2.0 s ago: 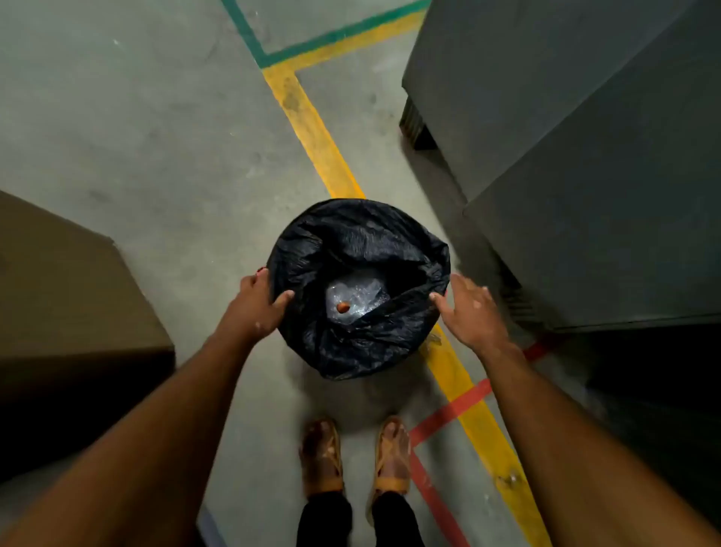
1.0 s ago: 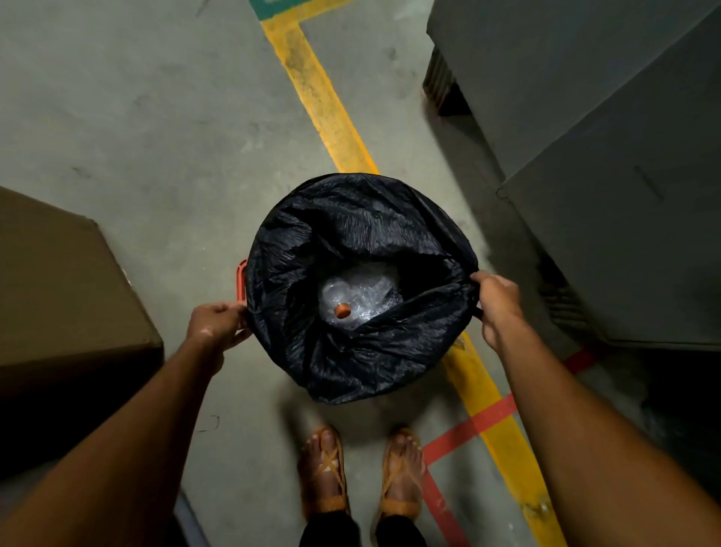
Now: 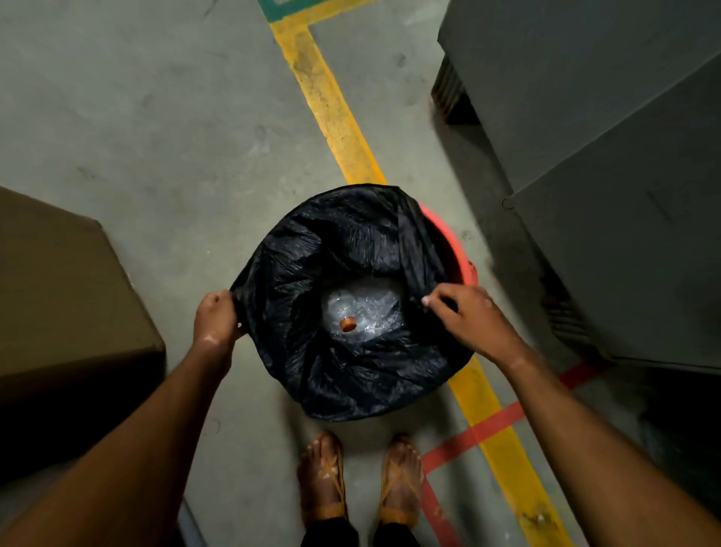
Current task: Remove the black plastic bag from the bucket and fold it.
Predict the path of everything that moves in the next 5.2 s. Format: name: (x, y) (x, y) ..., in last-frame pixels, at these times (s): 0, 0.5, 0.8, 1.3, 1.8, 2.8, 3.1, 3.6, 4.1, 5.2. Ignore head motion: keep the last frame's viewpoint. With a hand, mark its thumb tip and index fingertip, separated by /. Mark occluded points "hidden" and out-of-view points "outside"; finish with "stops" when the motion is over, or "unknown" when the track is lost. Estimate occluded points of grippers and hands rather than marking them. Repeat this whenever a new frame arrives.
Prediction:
black plastic garbage bag: (355, 302) (356, 304) (356, 306) (324, 330) (345, 345) (364, 336) (365, 334) (369, 330) (368, 335) (368, 316)
left hand: (229, 299)/(243, 299) (250, 258)/(260, 270) (245, 260)/(253, 269) (243, 256)/(249, 263) (251, 336)/(258, 343) (293, 380)/(289, 387) (291, 384)/(284, 381) (267, 327)/(263, 342) (259, 323)/(273, 316) (73, 297)/(89, 313)
right hand: (425, 297)/(442, 312) (393, 187)/(401, 206) (377, 209)/(376, 211) (259, 232)/(252, 195) (297, 272)/(288, 244) (451, 397)/(439, 384) (422, 397)/(428, 390) (486, 307)/(466, 317) (470, 311)/(467, 317) (631, 299)/(626, 292)

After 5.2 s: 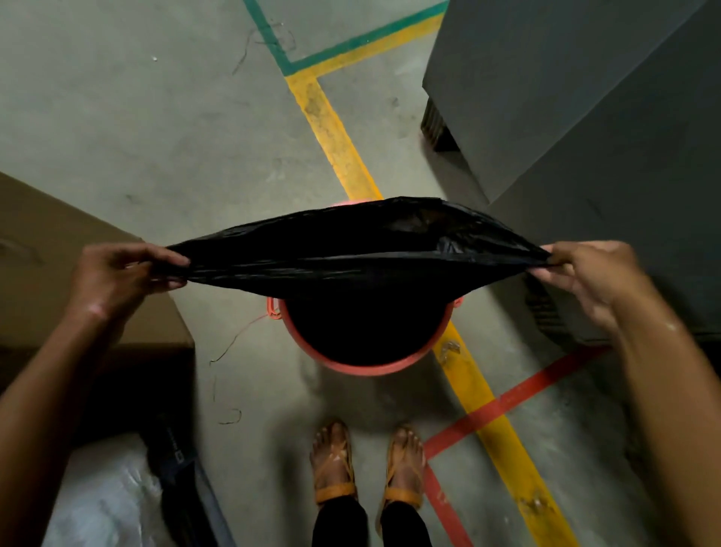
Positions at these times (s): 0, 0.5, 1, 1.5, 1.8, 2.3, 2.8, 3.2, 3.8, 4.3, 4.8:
black plastic garbage bag: (363, 271) (361, 282) (355, 293) (352, 296) (349, 291) (359, 286) (362, 297) (361, 287) (360, 296) (364, 288) (363, 286)
left hand: (170, 262)/(189, 263) (182, 267)/(164, 264) (188, 275)/(180, 264) (187, 264)/(203, 249) (219, 298)/(225, 225) (289, 268)/(289, 274) (346, 264)/(320, 220) (327, 249)/(319, 218) (360, 263)/(345, 222) (341, 247)/(342, 234) (341, 242)/(336, 228)
right hand: (547, 259)/(541, 254) (555, 276)/(562, 280) (402, 307)/(413, 203) (334, 259)/(324, 241) (347, 234)/(333, 215) (353, 222)/(347, 222) (323, 238)/(319, 248) (408, 281)/(399, 252) (361, 215)/(350, 213) (383, 235)/(382, 216) (381, 231)/(403, 233)

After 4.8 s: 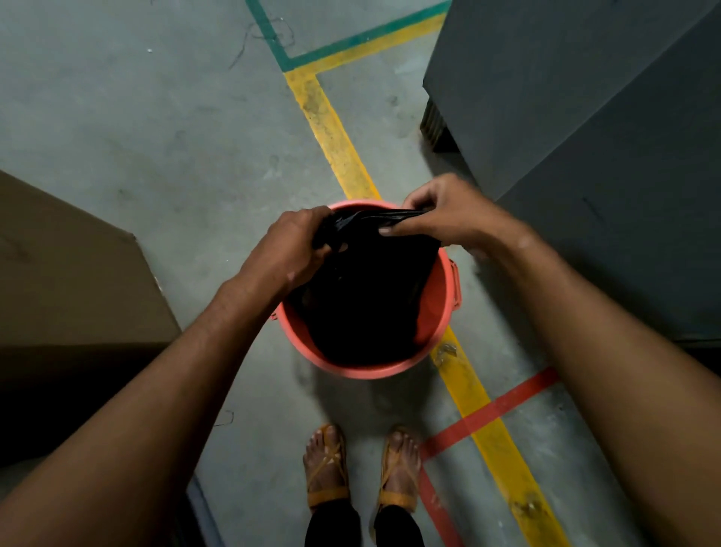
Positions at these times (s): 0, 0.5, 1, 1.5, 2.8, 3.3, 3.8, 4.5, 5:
black plastic garbage bag: (363, 288) (362, 285) (363, 290) (364, 295) (363, 294) (368, 291) (365, 288) (359, 264) (362, 262)
left hand: (340, 242)/(336, 228) (338, 246)/(337, 233) (323, 239)/(349, 226) (363, 251)/(366, 245) (370, 256)/(382, 226) (380, 250)/(383, 225) (364, 232)/(381, 218) (265, 162)/(286, 174) (192, 179)/(193, 173)
right hand: (383, 232)/(405, 234) (418, 213)/(408, 219) (405, 233)/(390, 224) (363, 226)/(362, 211) (359, 248)/(369, 213) (372, 232)/(366, 208) (381, 201)/(379, 206) (443, 222)/(447, 216) (519, 241)/(517, 239)

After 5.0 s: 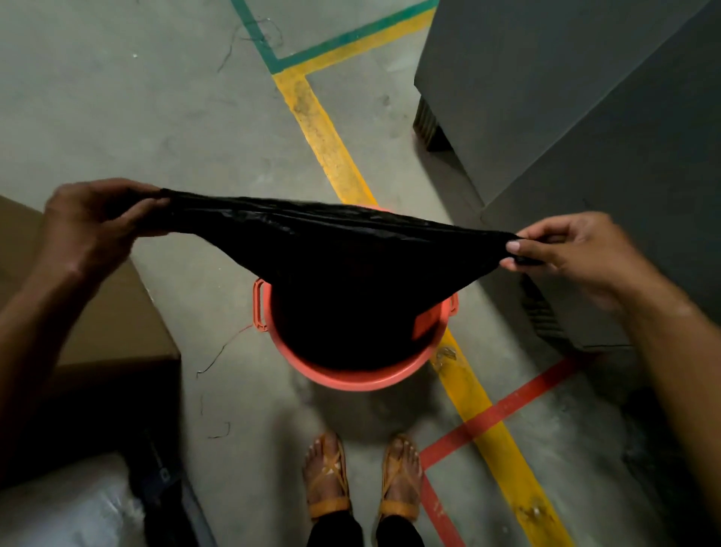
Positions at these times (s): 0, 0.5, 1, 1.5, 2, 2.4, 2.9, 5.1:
black plastic garbage bag: (349, 276) (348, 297) (347, 298) (344, 297) (344, 295) (344, 291) (347, 295) (331, 296)
left hand: (166, 195)/(169, 187) (177, 246)/(204, 250) (198, 223)/(189, 232) (185, 231)/(191, 255) (169, 223)/(197, 229) (181, 242)/(193, 232) (190, 221)/(184, 256) (365, 219)/(366, 233)
right hand: (515, 251)/(512, 246) (499, 262)/(494, 242) (487, 242)/(508, 265) (475, 241)/(478, 264) (471, 234)/(490, 242) (472, 247)/(477, 232) (486, 248)/(502, 264) unknown

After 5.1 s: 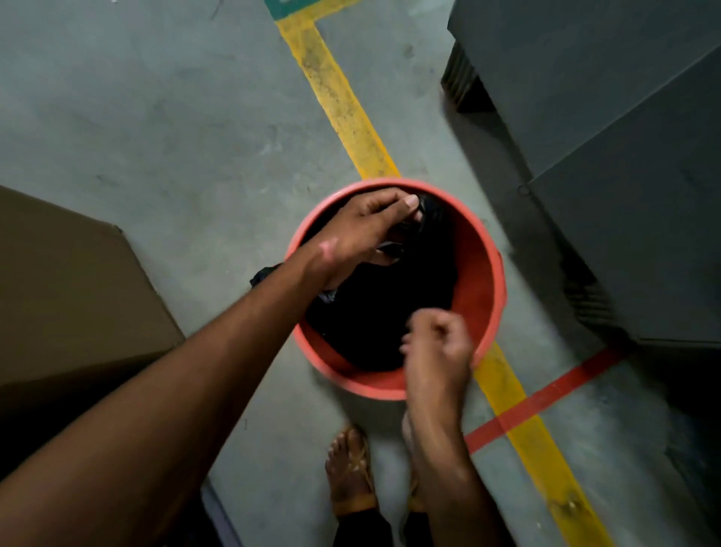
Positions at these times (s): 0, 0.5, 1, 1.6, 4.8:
black plastic garbage bag: (377, 299) (391, 299) (386, 280) (388, 292) (389, 294)
left hand: (422, 198)/(423, 218) (427, 209)/(436, 225) (402, 159)/(407, 176) (312, 186)/(322, 198) (383, 207)/(355, 203)

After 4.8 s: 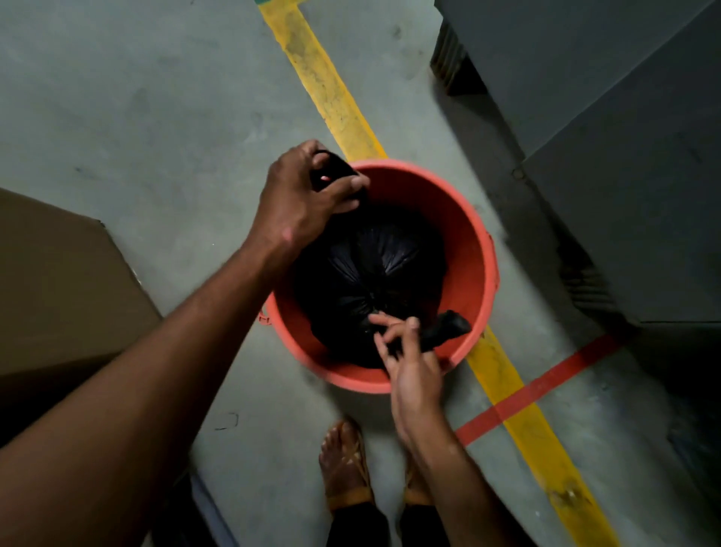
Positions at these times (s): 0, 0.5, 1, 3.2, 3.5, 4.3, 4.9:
black plastic garbage bag: (370, 276) (367, 287) (353, 300) (365, 283) (368, 285) (357, 297) (362, 295)
left hand: (360, 182)/(328, 177) (327, 251)/(294, 246) (355, 209)/(328, 206) (333, 176)/(317, 169) (299, 203)/(283, 199) (343, 211)/(322, 213) (318, 225)/(327, 193)
right hand: (412, 317)/(392, 340) (409, 230)/(412, 245) (329, 265)/(322, 270) (386, 331)/(378, 322) (420, 304)/(417, 305) (327, 250)/(330, 255) (337, 282)/(351, 296)

